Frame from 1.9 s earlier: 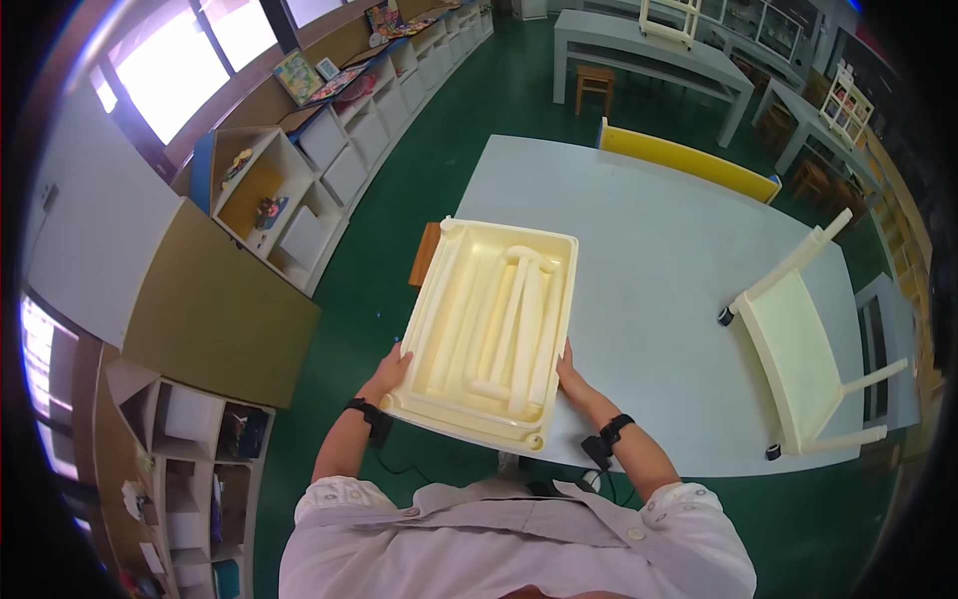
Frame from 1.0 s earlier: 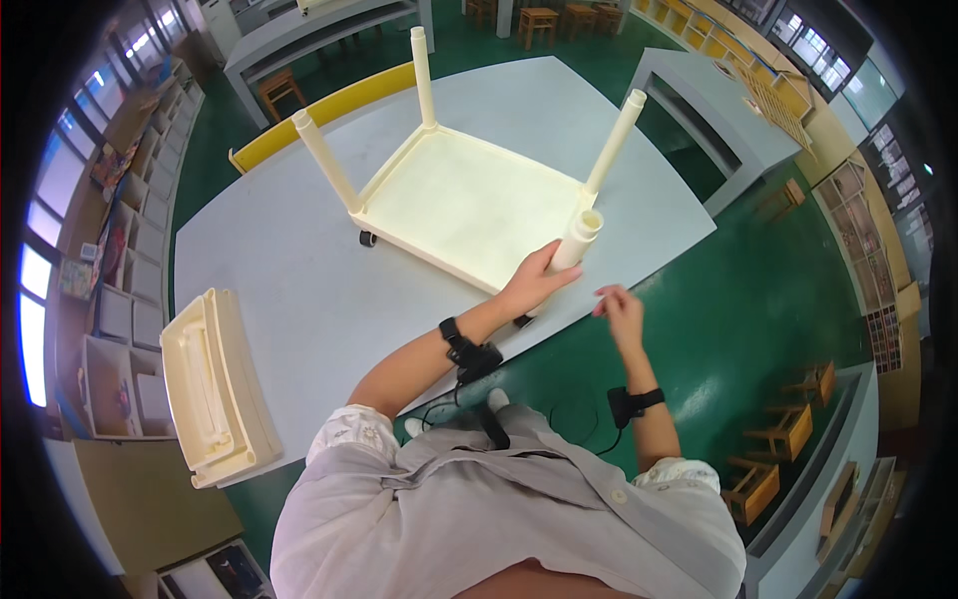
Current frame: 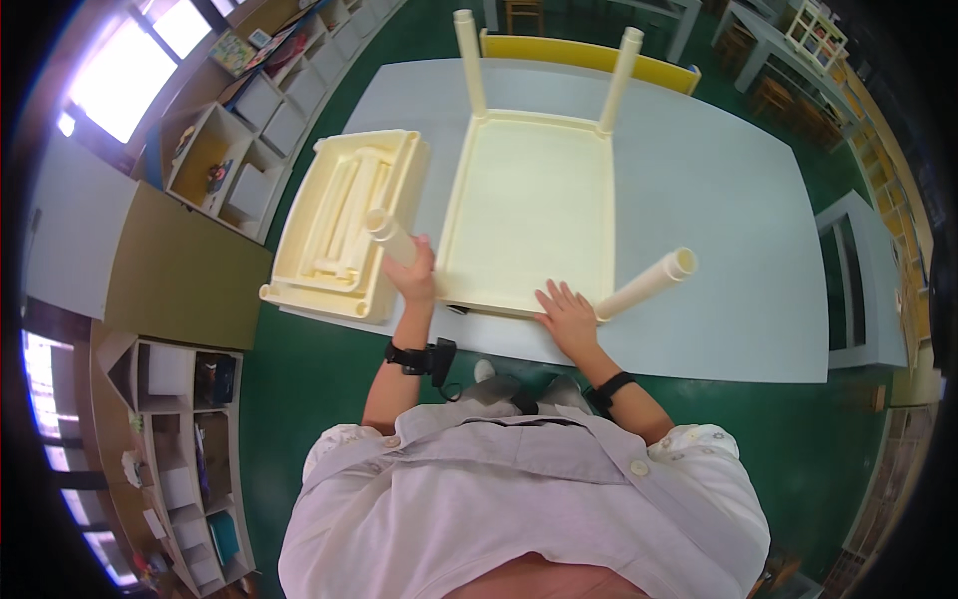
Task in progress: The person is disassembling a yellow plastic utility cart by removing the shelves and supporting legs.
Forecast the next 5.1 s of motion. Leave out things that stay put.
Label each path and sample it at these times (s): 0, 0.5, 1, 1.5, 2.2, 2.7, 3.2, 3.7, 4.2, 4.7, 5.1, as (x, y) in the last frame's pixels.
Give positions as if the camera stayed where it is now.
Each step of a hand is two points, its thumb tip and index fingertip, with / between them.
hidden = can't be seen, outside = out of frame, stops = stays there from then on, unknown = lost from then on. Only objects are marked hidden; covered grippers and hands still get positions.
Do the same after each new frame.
cream tube leg: (401, 250) (398, 230) (398, 231) (331, 169) hidden hidden hidden hidden hidden hidden hidden
cream tube leg: (645, 285) (645, 285) (645, 285) (645, 285) (646, 270) (621, 245) (660, 280) (585, 204) (329, 213) hidden hidden
left hand: (422, 232)/(419, 239) (448, 251)/(436, 259) (435, 254)/(419, 263) (339, 183)/(322, 164) (545, 313)/(575, 275) unknown
right hand: (537, 314)/(540, 289) (540, 314)/(545, 287) (542, 315)/(547, 288) (546, 312)/(544, 292) (599, 271)/(609, 283) (577, 278)/(588, 285) (606, 291)/(619, 303) (563, 202)/(538, 205) (592, 233)/(591, 204) (586, 239)/(594, 210) (561, 298)/(567, 272)

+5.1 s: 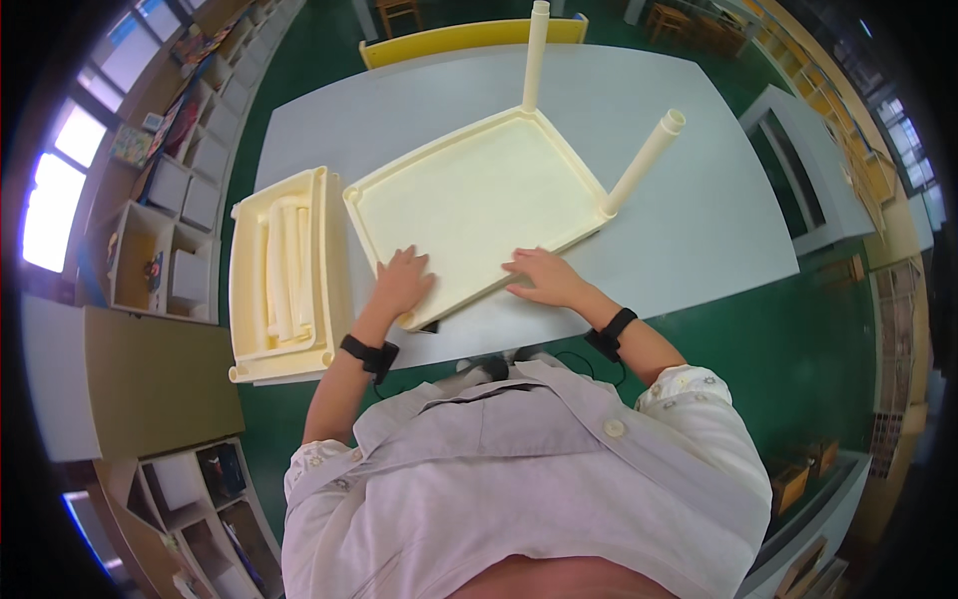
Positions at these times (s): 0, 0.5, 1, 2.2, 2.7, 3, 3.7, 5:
cream cart base shelf: (476, 214) (475, 209) (461, 193) (446, 214) (446, 214) (446, 214) (455, 206) (488, 225)
cream tube leg: (644, 162) (644, 162) (505, 262) (350, 272) (325, 279) (214, 218) hidden hidden
cream tube leg: (534, 57) (534, 57) (534, 57) (534, 57) (534, 57) (534, 57) (596, 238) (376, 306)
left hand: (429, 281)/(425, 260) (454, 283)/(480, 258) (537, 272)/(525, 263) (379, 257)/(379, 273) (350, 261)/(349, 279) (232, 227)/(212, 231) (590, 283)/(599, 232) (409, 316)/(400, 324)
right hand: (514, 281)/(511, 254) (604, 277)/(610, 248) (518, 305)/(496, 269) unknown

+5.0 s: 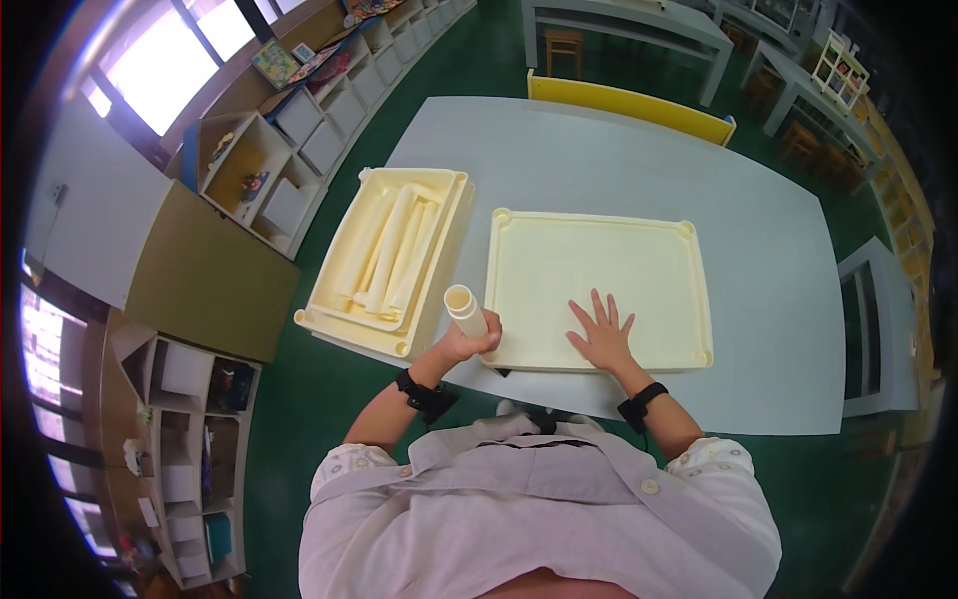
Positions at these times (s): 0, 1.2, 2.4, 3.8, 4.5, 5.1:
cream cart base shelf: (597, 292) (580, 292) (590, 282) (583, 307) stops
cream tube leg: (470, 320) (358, 213) hidden hidden hidden hidden
caster wheel with stem: hidden hidden (457, 238) (452, 333) (447, 335) (451, 346)
left hand: (500, 344)/(487, 347) (362, 225)/(346, 205) (458, 290)/(463, 267) (454, 346)/(457, 339) (450, 346)/(452, 339) (448, 358)/(448, 359)
right hand: (570, 333)/(574, 301) (551, 328)/(556, 297) (736, 304)/(707, 299) (526, 326)/(520, 298) stops

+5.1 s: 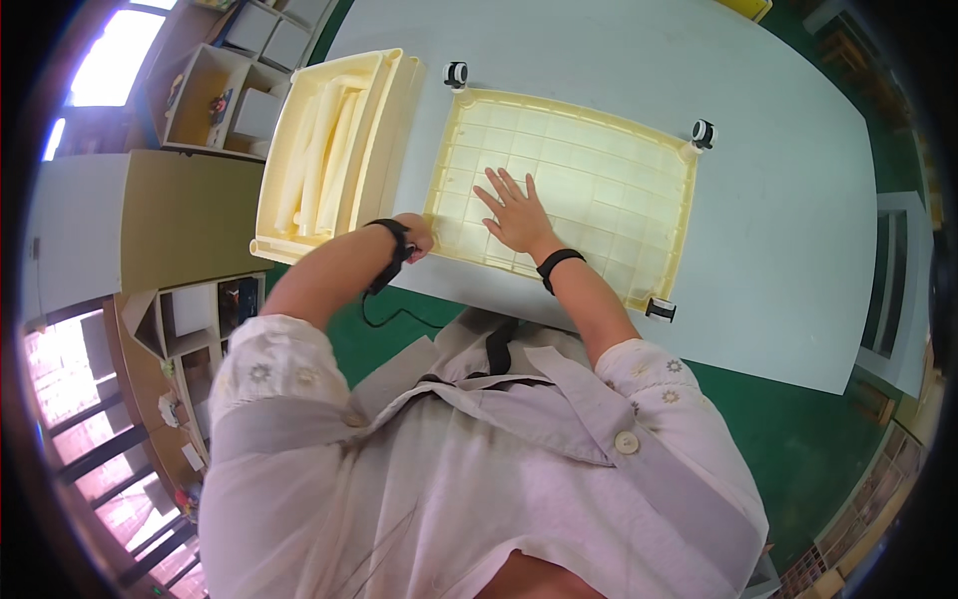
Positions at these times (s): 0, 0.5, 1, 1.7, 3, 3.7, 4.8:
cream cart base shelf: (561, 195) (561, 195) (561, 195) (600, 169) (591, 213) stops
caster wheel with stem: (410, 244) (291, 193) (308, 180) stops
caster wheel with stem: (659, 308) (659, 308) (659, 308) (578, 302) (472, 265) (290, 164) (283, 180)
caster wheel with stem: (702, 136) (702, 136) (702, 136) (702, 136) (702, 136) (702, 136) (469, 245)
left hand: (411, 255)/(413, 255) (312, 164)/(296, 180) (429, 192)/(435, 160) (529, 219)/(555, 217) (468, 272)/(463, 267) (313, 137)/(304, 116) (488, 259)/(477, 249)
right hand: (487, 215)/(478, 183) (489, 212)/(482, 180) (553, 226)/(545, 200) (584, 316)/(580, 269) (521, 233)/(516, 198) (572, 245)/(574, 212) (492, 278)/(479, 242)

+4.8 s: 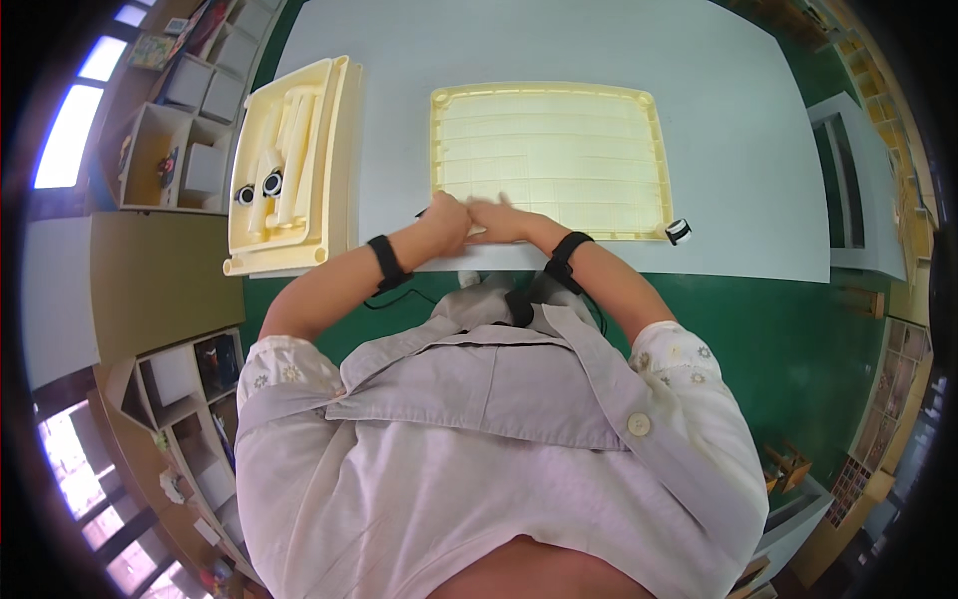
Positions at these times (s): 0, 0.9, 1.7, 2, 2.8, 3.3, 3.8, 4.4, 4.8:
caster wheel with stem: (437, 219) (418, 232) (424, 235) (417, 253) (417, 245) (243, 151) (279, 108) stops
left hand: (458, 235)/(444, 230) (422, 245)/(424, 235) (421, 246)/(425, 241) (412, 266)/(409, 269) (412, 268)/(409, 265) (249, 146)/(236, 137) (418, 147)/(431, 119) (549, 173)/(557, 144) (549, 175)/(559, 144)
right hand: (466, 250)/(445, 222) (485, 213)/(468, 191) (478, 212)/(463, 191) (475, 215)/(462, 191) (471, 216)/(457, 192) (482, 216)/(466, 192) (482, 182)/(474, 166) (665, 203)/(648, 229) (646, 215)/(648, 223)

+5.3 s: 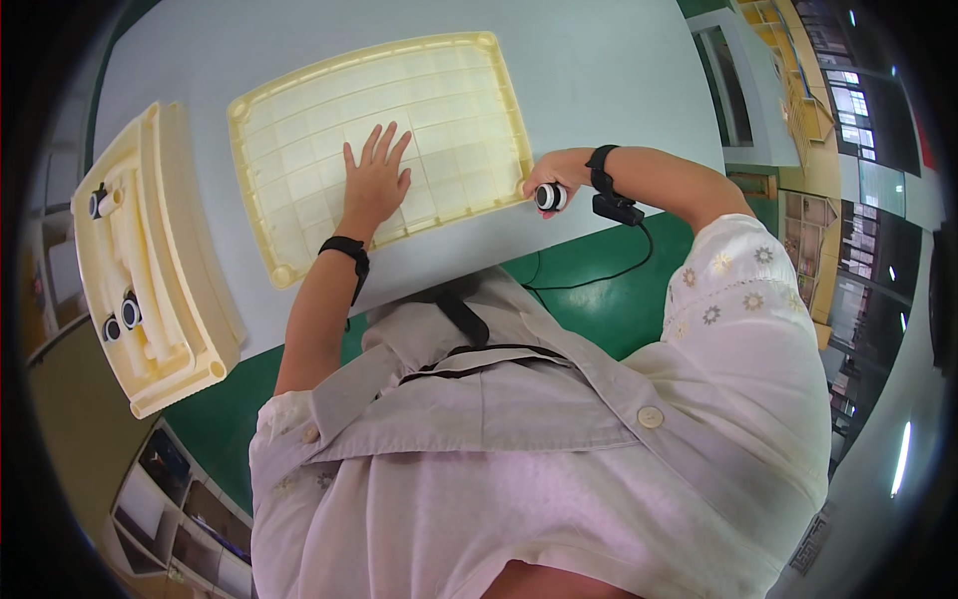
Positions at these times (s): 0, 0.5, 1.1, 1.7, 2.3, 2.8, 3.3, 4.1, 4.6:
cream cart base shelf: (380, 150) (380, 150) (380, 150) (380, 150) (380, 150) (380, 150) (380, 150) (380, 150) (348, 123)
caster wheel with stem: (549, 195) (554, 180) (537, 177) (552, 182) (540, 175) (551, 150) (377, 159) (104, 267) (104, 267)
right hand: (524, 192)/(532, 191) (541, 185)/(537, 176) (536, 177)/(534, 175) (544, 176)/(539, 167) (546, 187)/(546, 184) (530, 152)/(541, 152) (387, 103)/(377, 79) (534, 104)/(528, 103) (489, 107)/(478, 109)

